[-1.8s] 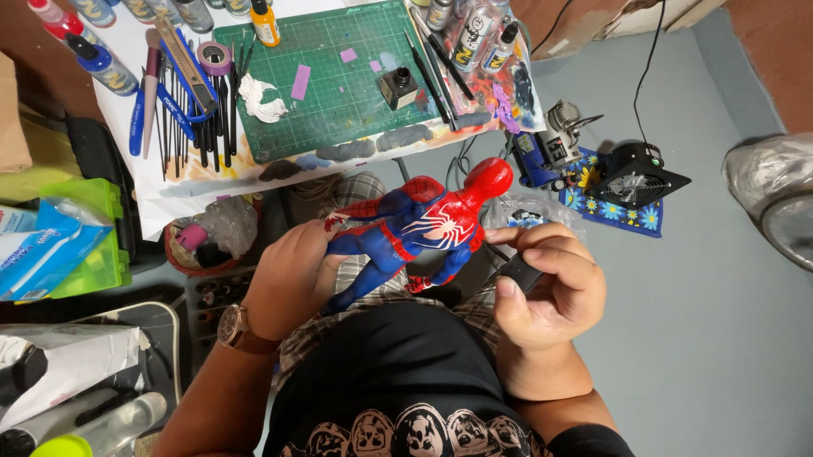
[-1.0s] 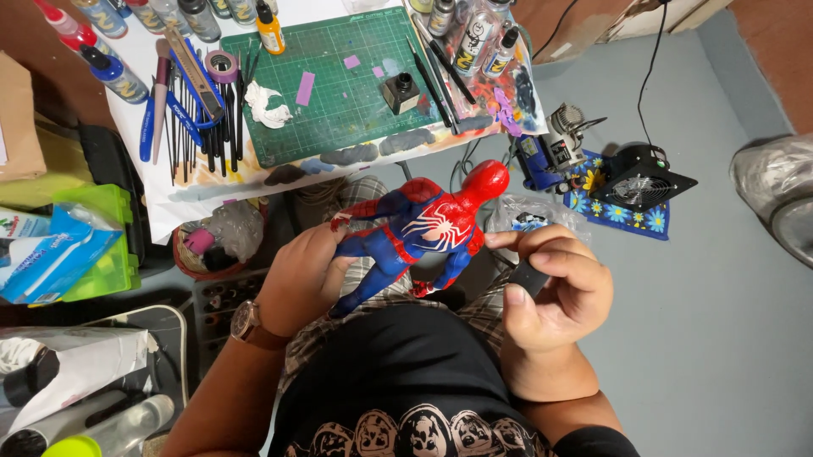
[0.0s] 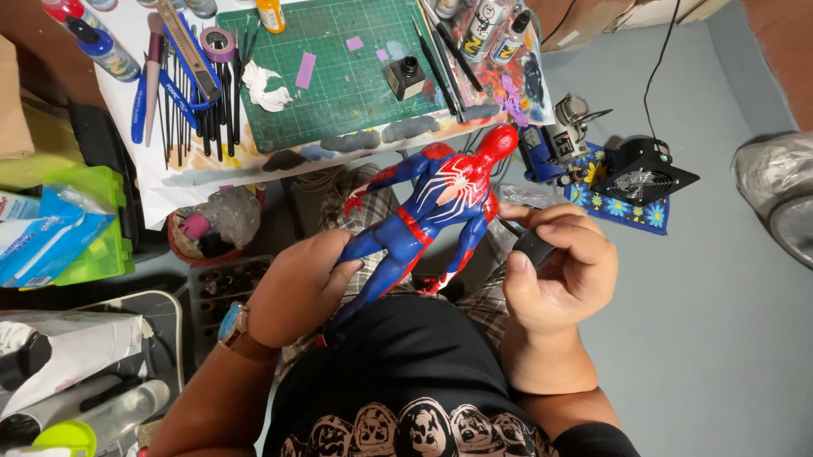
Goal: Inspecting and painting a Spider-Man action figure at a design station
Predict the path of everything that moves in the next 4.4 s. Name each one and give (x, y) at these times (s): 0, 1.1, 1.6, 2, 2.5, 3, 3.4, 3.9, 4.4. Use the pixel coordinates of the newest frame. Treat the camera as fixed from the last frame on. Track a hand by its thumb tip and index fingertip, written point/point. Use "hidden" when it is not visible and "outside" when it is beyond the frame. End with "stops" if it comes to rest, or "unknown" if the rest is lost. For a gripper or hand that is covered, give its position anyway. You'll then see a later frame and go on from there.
left hand: (355, 263)/(353, 243) (355, 263)/(352, 244) (355, 263)/(350, 244) (355, 262)/(351, 244) (355, 262)/(351, 244) (356, 263)/(352, 243) (369, 267)/(363, 264) (363, 263)/(354, 261) (373, 270)/(369, 269)

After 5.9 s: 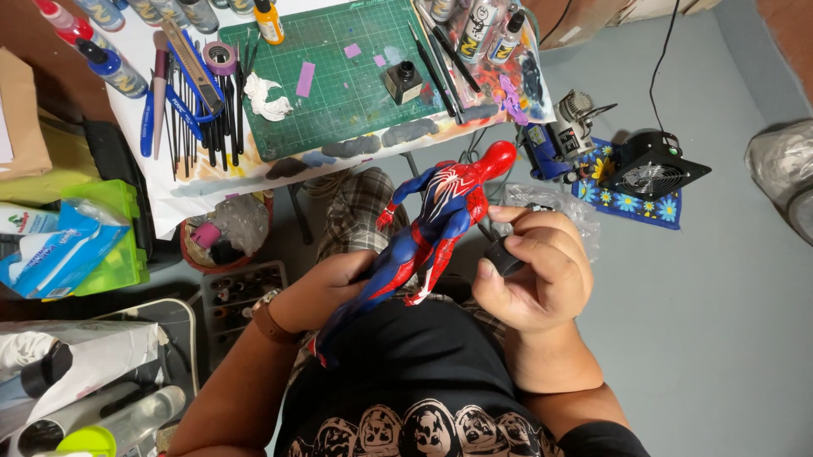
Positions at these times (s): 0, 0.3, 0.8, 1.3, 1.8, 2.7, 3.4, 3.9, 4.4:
left hand: (386, 277)/(391, 280) (384, 278)/(390, 281) (396, 289)/(412, 279) (394, 284)/(405, 283) (396, 286)/(407, 282) (394, 298)/(403, 293) (395, 293)/(401, 291) (394, 293)/(403, 292) (392, 298)/(396, 298)

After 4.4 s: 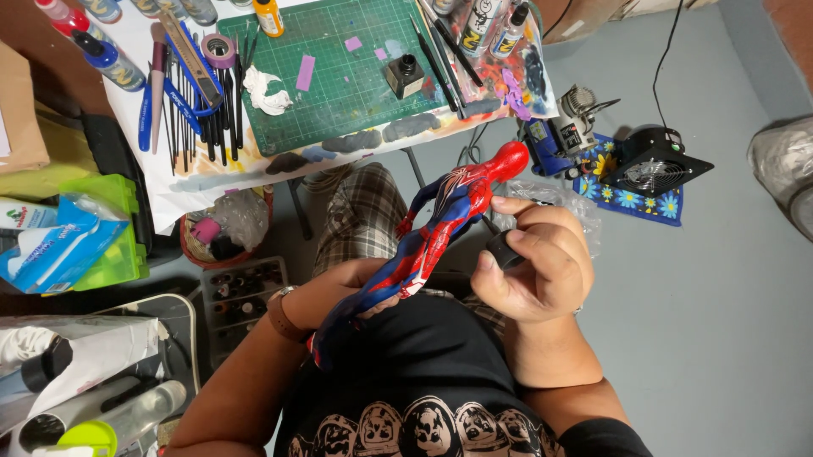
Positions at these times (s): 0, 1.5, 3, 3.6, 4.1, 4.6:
red and blue Spider-Man action figure: (420, 244) (315, 156) (406, 225) (412, 244) (419, 235) (425, 232)
black bottle cap with applicator brush: (504, 250) (420, 51) (608, 161) (564, 202) (546, 236) (526, 218)
left hand: (392, 295)/(396, 295) (330, 232)/(355, 230) (373, 300)/(393, 307) (378, 309)/(399, 317) (390, 300)/(409, 310) (400, 300)/(411, 313)
right hand: (480, 254)/(510, 238) (415, 59)/(418, 32) (616, 186)/(618, 133) (557, 217)/(576, 179) (529, 250)/(565, 217) (498, 233)/(540, 201)

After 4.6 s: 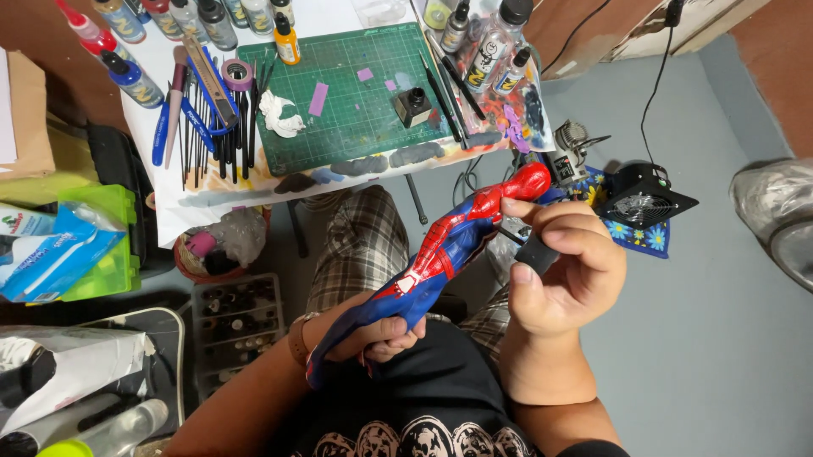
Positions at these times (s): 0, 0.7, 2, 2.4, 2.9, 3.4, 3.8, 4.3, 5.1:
black bottle cap with applicator brush: (535, 254) (515, 252) (522, 254) (520, 254) (524, 258) (520, 258) (520, 258) (527, 267) (521, 264)
right hand: (509, 266)/(548, 238) (489, 262)/(525, 241) (494, 261)/(533, 243) (493, 261)/(532, 244) (496, 267)/(537, 249) (494, 265)/(533, 247) (492, 265)/(531, 247) (496, 275)/(538, 256) (490, 271)/(530, 252)

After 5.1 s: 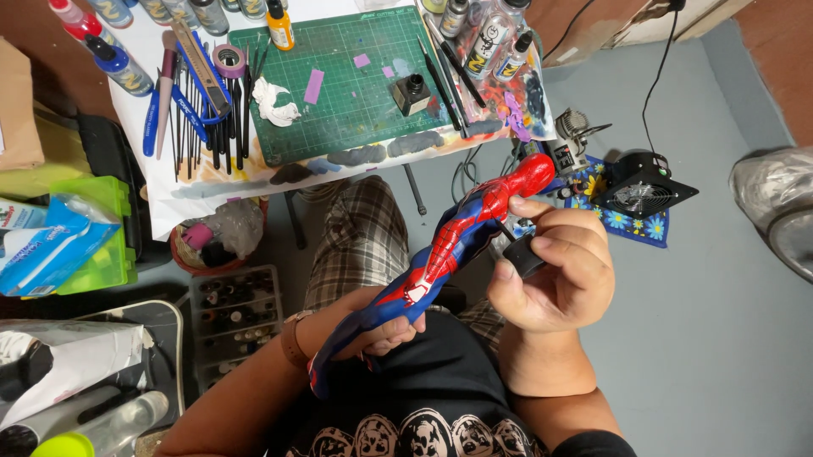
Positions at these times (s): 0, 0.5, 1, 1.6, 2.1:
right hand: (491, 263)/(533, 243) (493, 266)/(534, 246) (492, 266)/(533, 247) (509, 265)/(551, 246) (506, 263)/(549, 246)

